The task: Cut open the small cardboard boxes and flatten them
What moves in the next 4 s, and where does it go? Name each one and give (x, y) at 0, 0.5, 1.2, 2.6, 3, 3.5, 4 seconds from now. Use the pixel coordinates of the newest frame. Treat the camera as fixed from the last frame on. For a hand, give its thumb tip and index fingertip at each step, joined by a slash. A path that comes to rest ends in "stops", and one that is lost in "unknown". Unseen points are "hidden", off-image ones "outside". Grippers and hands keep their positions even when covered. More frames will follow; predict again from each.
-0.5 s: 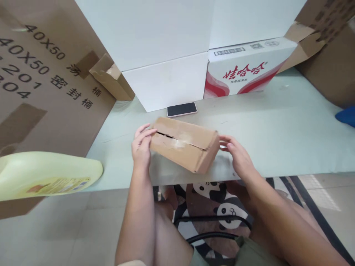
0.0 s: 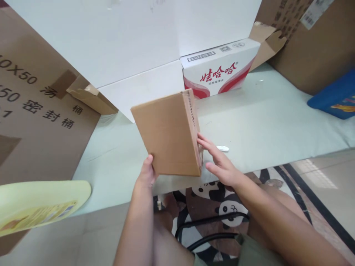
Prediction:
small brown cardboard box: (168, 134) (161, 134) (152, 134) (187, 138) (178, 135) (168, 136) (180, 132)
white utility knife: (221, 149) (209, 147) (202, 147) hidden (204, 147) stops
right hand: (204, 166)/(195, 141) (215, 148)/(215, 146) (210, 150)/(203, 153) (204, 158)/(201, 139) (196, 170)/(187, 160) (197, 163)/(193, 160) (200, 157)/(198, 141)

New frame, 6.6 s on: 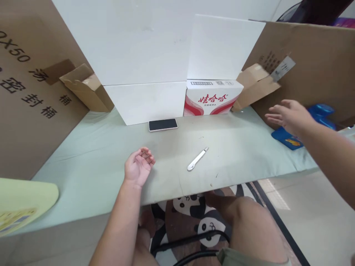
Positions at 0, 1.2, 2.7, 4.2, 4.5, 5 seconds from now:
small brown cardboard box: (89, 90) hidden (173, 154) (172, 145) (168, 141) (159, 138)
left hand: (141, 150)/(145, 150) (67, 168)/(75, 167) (134, 147)/(143, 146) (154, 165)/(157, 161) (142, 152)/(151, 149) (133, 150)/(143, 147)

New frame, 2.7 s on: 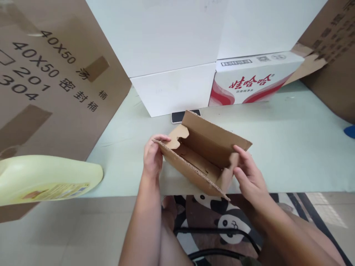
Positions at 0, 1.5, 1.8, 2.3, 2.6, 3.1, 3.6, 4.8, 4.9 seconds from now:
small brown cardboard box: (201, 155) (200, 141) (188, 136) (177, 132) (180, 136) (180, 137) (151, 127) (204, 140) (207, 139)
white utility knife: (227, 156) (227, 156) (228, 151) (226, 151) (220, 157) (216, 157) (223, 154) hidden hidden
left hand: (157, 141)/(165, 139) (176, 158)/(179, 154) (165, 145)/(174, 141) (156, 142)/(166, 138) (164, 144)/(168, 141) (165, 145)/(169, 140) (147, 136)/(161, 131) (178, 154)/(173, 148) unknown

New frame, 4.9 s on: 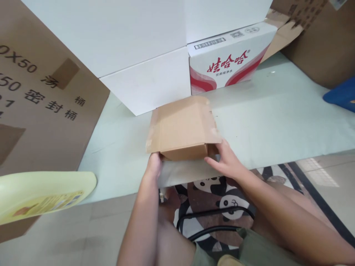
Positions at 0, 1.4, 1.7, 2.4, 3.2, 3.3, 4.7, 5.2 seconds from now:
small brown cardboard box: (183, 129) (177, 136) (196, 142) (344, 23) (286, 48) stops
small brown cardboard box: hidden hidden hidden hidden (57, 71) (57, 71) (57, 71) (76, 104)
white utility knife: hidden hidden hidden (210, 143) (203, 143) (203, 144) (207, 144) (203, 139)
right hand: (205, 157)/(203, 139) (220, 140)/(217, 132) (231, 143)/(229, 145) (338, 60)/(351, 65) (212, 146)/(212, 139) (213, 145)/(212, 138) (216, 146)/(213, 142) (215, 146)/(212, 141)

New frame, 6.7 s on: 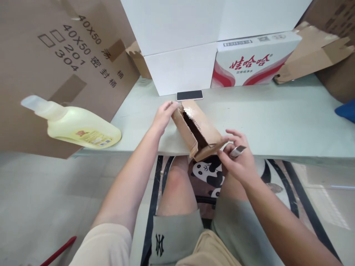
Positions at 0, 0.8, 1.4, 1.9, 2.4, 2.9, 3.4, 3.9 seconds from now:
small brown cardboard box: (198, 131) (218, 134) (213, 132) (202, 134) (198, 172) (206, 181) (209, 183) (211, 182)
white utility knife: (237, 151) (250, 171) (250, 154) (244, 160) (258, 193) (230, 171) (225, 170) (223, 169)
left hand: (176, 102)/(176, 105) (181, 108)/(189, 115) (195, 114)/(189, 105) (178, 124)/(178, 118) (160, 166)/(176, 164) (166, 171)/(177, 167) (166, 175)/(179, 171) (169, 180)/(181, 175)
right hand: (221, 151)/(220, 142) (233, 162)/(232, 138) (230, 149)/(232, 138) (229, 157)/(224, 147) (234, 189)/(218, 182) (233, 178)/(225, 169) (230, 177)/(220, 165) (231, 178)/(220, 165)

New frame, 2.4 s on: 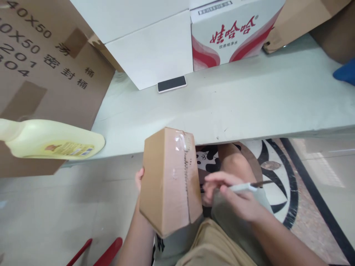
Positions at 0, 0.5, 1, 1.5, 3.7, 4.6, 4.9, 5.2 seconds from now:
small brown cardboard box: (170, 180) (176, 187) (179, 190) (181, 188) (194, 194) hidden hidden hidden
white utility knife: (246, 188) (219, 164) (214, 164) (212, 163) (233, 173) (240, 195) (254, 185) (260, 177)
left hand: (145, 169)/(163, 163) (152, 173)/(164, 166) (154, 177)/(167, 171) (157, 181)/(170, 174) (165, 177)/(177, 167) unknown
right hand: (219, 187)/(204, 179) (220, 172)/(212, 163) (218, 171)/(208, 158) (218, 172)/(208, 159) (236, 182)/(222, 162) (236, 201)/(216, 185) (252, 194)/(236, 173) (241, 188)/(238, 186)

